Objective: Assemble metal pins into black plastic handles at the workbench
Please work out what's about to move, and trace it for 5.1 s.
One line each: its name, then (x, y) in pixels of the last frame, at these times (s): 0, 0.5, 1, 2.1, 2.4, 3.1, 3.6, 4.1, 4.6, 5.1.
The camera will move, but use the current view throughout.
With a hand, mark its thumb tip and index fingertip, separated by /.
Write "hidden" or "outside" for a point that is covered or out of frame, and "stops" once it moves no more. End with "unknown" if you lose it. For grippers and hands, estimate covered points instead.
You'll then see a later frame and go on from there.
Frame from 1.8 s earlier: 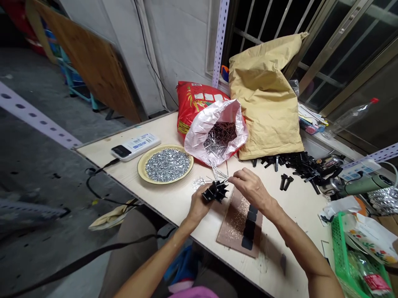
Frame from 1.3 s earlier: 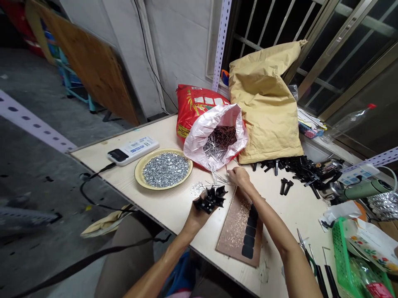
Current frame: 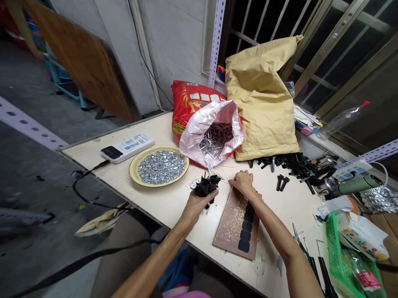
bunch of black plastic handles: (206, 185) (208, 186) (210, 188) (211, 185) (221, 189) (215, 180) (229, 176) (226, 180) (227, 179) (225, 184)
thin metal pin: (226, 181) (233, 166) (224, 179) hidden hidden hidden hidden hidden hidden hidden
thin metal pin: hidden hidden hidden (233, 163) (224, 181) hidden hidden hidden hidden hidden
left hand: (220, 192)/(215, 188) (217, 192)/(213, 193) (219, 194)/(215, 195) (215, 191)/(213, 191) (216, 193)/(221, 189) (226, 185)/(222, 189) (225, 185)/(225, 178) (228, 185)/(226, 184) (229, 186)/(226, 190) (225, 178)/(228, 172)
right hand: (232, 181)/(234, 182) (241, 160)/(243, 158) (228, 174)/(227, 174) (241, 162)/(237, 163) (229, 176)/(229, 180) (225, 183)/(218, 179) (229, 176)/(231, 170) (225, 180)/(226, 178) (228, 178)/(228, 172) (226, 182)/(220, 174)

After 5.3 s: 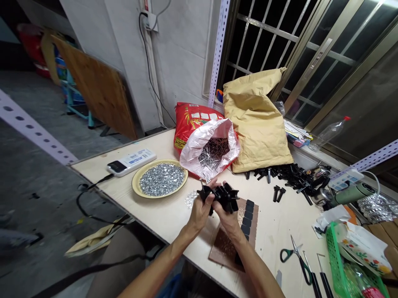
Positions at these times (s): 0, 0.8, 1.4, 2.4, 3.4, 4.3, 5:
bunch of black plastic handles: (221, 195) (229, 191) (224, 189) (225, 186) stops
black plastic handle with pin: hidden (202, 193) (196, 192) (205, 193) (255, 209) (267, 226) (249, 225)
left hand: (216, 187)/(220, 183) (214, 187)/(206, 199) (208, 185)/(201, 188) (211, 183)/(214, 190) (183, 197)/(189, 194) (187, 199)/(189, 197) (186, 206)/(189, 208)
right hand: (212, 197)/(216, 185) (219, 193)/(225, 186) (217, 188)/(222, 187) (215, 210)/(206, 207) (253, 206)/(252, 197) (261, 218)/(257, 216) (244, 220)/(239, 219)

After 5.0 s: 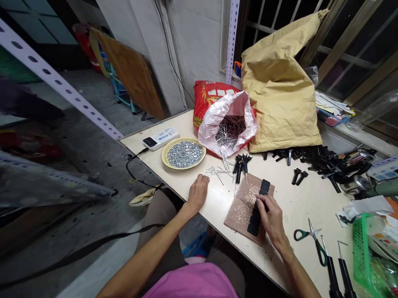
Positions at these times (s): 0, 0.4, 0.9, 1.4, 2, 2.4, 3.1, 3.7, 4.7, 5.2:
black plastic handle with pin: (264, 204) (238, 195) (240, 196) (266, 213) (262, 215) (245, 203) (270, 211) (288, 223) (315, 269) hidden
left hand: (206, 180)/(208, 183) (226, 183)/(222, 186) (231, 188)/(229, 186) (233, 192)/(233, 191) (234, 195)/(234, 194) (236, 195)/(234, 194) (242, 199)/(242, 191) (242, 212)/(251, 201) (240, 213)/(247, 203) (240, 210)/(250, 201)
right hand: (259, 199)/(254, 198) (236, 196)/(228, 188) (237, 195)/(232, 191) (237, 196)/(236, 198) (237, 198)/(235, 199) (238, 199)/(236, 200) (260, 201)/(256, 200) (263, 214)/(259, 217) (276, 261)/(273, 262) (310, 281)/(301, 274)

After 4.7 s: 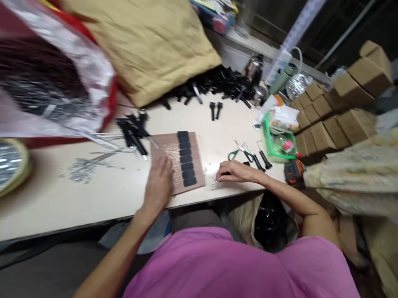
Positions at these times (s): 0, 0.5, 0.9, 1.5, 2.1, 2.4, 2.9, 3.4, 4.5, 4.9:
black plastic handle with pin: hidden hidden hidden hidden (125, 133) (81, 132) (124, 155) (174, 150) (183, 151) (191, 153)
left hand: (169, 171)/(174, 158) (170, 170)/(176, 155) (111, 170)/(123, 164) (88, 167)/(102, 163) (82, 172)/(92, 169) (84, 169)/(97, 170) (67, 158)/(84, 163) (94, 159)/(100, 158) (120, 159)/(124, 160) (135, 161)/(138, 159)
right hand: (217, 181)/(217, 183) (238, 175)/(234, 175) (133, 157)/(136, 160) (148, 144)/(154, 148) (106, 146)/(113, 152) (88, 138)/(58, 134) (113, 159)/(92, 161) (120, 158)/(121, 159) (141, 160)/(139, 162) (155, 156)/(152, 159)

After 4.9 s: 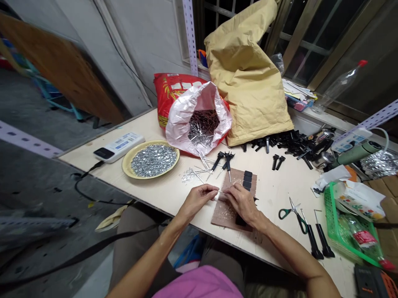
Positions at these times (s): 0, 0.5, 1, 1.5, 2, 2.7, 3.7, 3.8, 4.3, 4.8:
black plastic handle with pin: (252, 200) (276, 185) (278, 183) (273, 193) hidden hidden hidden hidden hidden hidden
black plastic handle with pin: hidden hidden hidden hidden hidden (230, 165) (233, 183) (234, 184) (256, 194) (253, 203)
left hand: (218, 191)/(217, 189) (230, 203)/(236, 191) (223, 204)/(235, 189) (222, 204)/(234, 189) (221, 205)/(235, 191) (194, 181)/(199, 178) (216, 175)/(212, 179) (217, 177)/(213, 180) (222, 179)/(220, 182) (224, 181)/(222, 182)
right hand: (228, 191)/(224, 192) (254, 176)/(252, 179) (254, 186)/(251, 190) (251, 188)/(247, 193) (298, 274)/(308, 286) (231, 173)/(229, 176) (226, 179)/(220, 180) (225, 180)/(219, 181) (229, 184)/(224, 185) (229, 187)/(225, 188)

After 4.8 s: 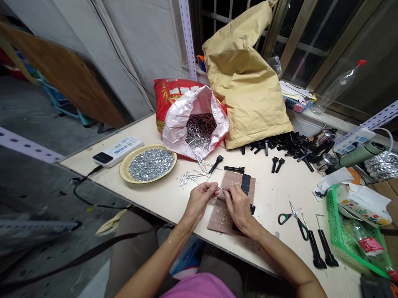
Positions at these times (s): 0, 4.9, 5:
black plastic handle with pin: (250, 208) hidden (213, 182)

